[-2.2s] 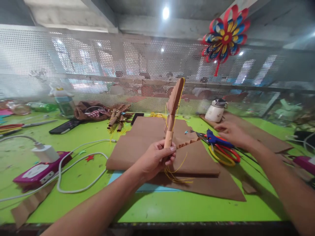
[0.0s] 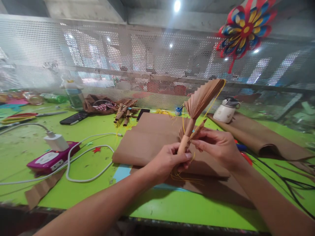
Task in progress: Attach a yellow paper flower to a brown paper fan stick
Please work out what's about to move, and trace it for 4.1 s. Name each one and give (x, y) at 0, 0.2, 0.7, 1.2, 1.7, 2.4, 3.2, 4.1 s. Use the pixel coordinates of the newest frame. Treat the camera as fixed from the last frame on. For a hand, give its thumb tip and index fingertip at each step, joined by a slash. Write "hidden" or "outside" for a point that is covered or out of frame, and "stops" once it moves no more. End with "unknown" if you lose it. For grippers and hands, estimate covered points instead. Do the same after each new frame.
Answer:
left hand: (193, 155)/(192, 155) (193, 155)/(192, 156) (191, 149)/(189, 158) (190, 148)/(190, 160) (188, 147)/(189, 160) (188, 145)/(186, 159) (184, 144)/(179, 154) (181, 144)/(173, 153)
right hand: (194, 143)/(191, 142) (193, 143)/(191, 142) (192, 143)/(191, 143) (192, 143)/(192, 144) (192, 144)/(193, 144) (191, 144)/(191, 143) (190, 149)/(189, 145) (201, 134)/(192, 132)

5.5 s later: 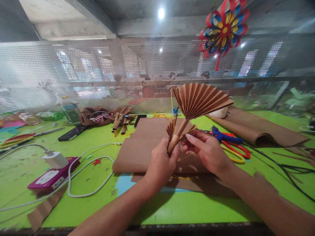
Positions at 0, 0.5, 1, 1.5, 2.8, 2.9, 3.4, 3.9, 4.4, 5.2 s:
brown pleated paper fan on a stick: (186, 122) (186, 123) (185, 122) (180, 121) (187, 128) (187, 128) (169, 118) (171, 117) (170, 116) (175, 113)
left hand: (177, 147)/(174, 150) (176, 147)/(174, 152) (174, 147)/(173, 152) (173, 145)/(171, 150) (174, 151)/(172, 151) (174, 150)/(172, 151) (169, 141)/(167, 145) (174, 140)/(174, 144) (171, 140)/(177, 141) (170, 141)/(184, 138)
right hand: (188, 138)/(186, 139) (187, 138)/(185, 139) (186, 139)/(183, 139) (190, 136)/(186, 135) (184, 116)/(182, 108) (187, 117)/(185, 110) (176, 153)/(173, 150) (167, 158)/(165, 151) (172, 154)/(167, 153) (177, 159)/(173, 162)

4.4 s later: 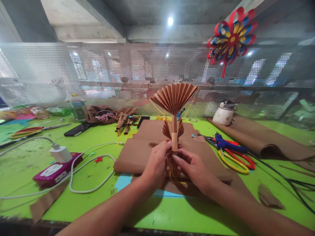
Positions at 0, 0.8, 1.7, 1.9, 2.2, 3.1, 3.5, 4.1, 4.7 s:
brown pleated paper fan on a stick: (174, 119) (180, 116) (182, 118) (181, 118) (188, 121) (194, 125) (195, 127) stops
left hand: (174, 143)/(180, 145) (173, 144)/(187, 142) (183, 151)/(179, 143) (179, 148)/(178, 141) (181, 149)/(180, 142) (183, 152)/(181, 145) (180, 150)/(179, 146) (180, 150)/(180, 147) (181, 149)/(180, 149)
right hand: (174, 157)/(169, 156) (179, 162)/(175, 165) (177, 157)/(173, 155) (178, 157)/(175, 155) (193, 139)/(192, 134) (193, 142)/(192, 143) stops

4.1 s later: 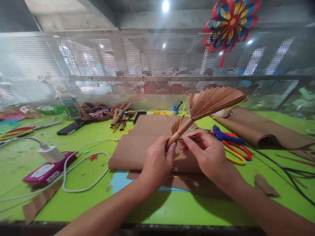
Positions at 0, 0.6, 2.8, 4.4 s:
brown pleated paper fan on a stick: (190, 122) (191, 121) hidden (152, 133)
stack of brown paper sheets: (152, 141) (152, 141) (152, 141) (170, 155)
right hand: (185, 140)/(185, 140) (185, 138)/(185, 138) (201, 127)/(200, 131) (206, 163)/(199, 158)

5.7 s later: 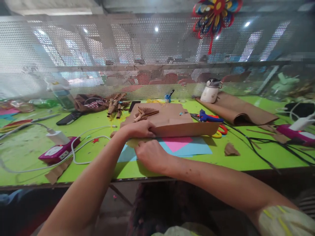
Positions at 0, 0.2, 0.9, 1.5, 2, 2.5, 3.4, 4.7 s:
stack of brown paper sheets: (164, 120) (164, 120) (166, 117) (166, 118) (166, 123) (165, 128) (163, 115) (163, 115)
yellow paper strip: (134, 143) (136, 145) (136, 143) (142, 156) (155, 183) (194, 102) (163, 131) (164, 141)
right hand: (143, 153)/(141, 154) (140, 157)/(142, 154) (138, 157)/(137, 156) (149, 176)/(148, 177) (179, 186)/(168, 191) (203, 98)/(199, 99) (169, 114)/(168, 115) (171, 121)/(169, 119)

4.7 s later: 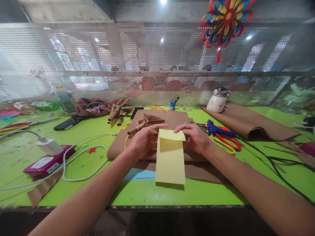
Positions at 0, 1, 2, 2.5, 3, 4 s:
yellow paper strip: (170, 157) (171, 161) (174, 158) (173, 159) (173, 160) (177, 162)
left hand: (159, 132)/(169, 127) (171, 139)/(171, 139) (168, 134)/(166, 139) (169, 135)/(165, 141) (169, 135)/(165, 141) (169, 136)/(165, 146)
right hand: (179, 134)/(176, 132) (177, 138)/(171, 139) (172, 135)/(173, 137) (172, 136)/(170, 139) (172, 135)/(170, 137) (173, 136)/(173, 139)

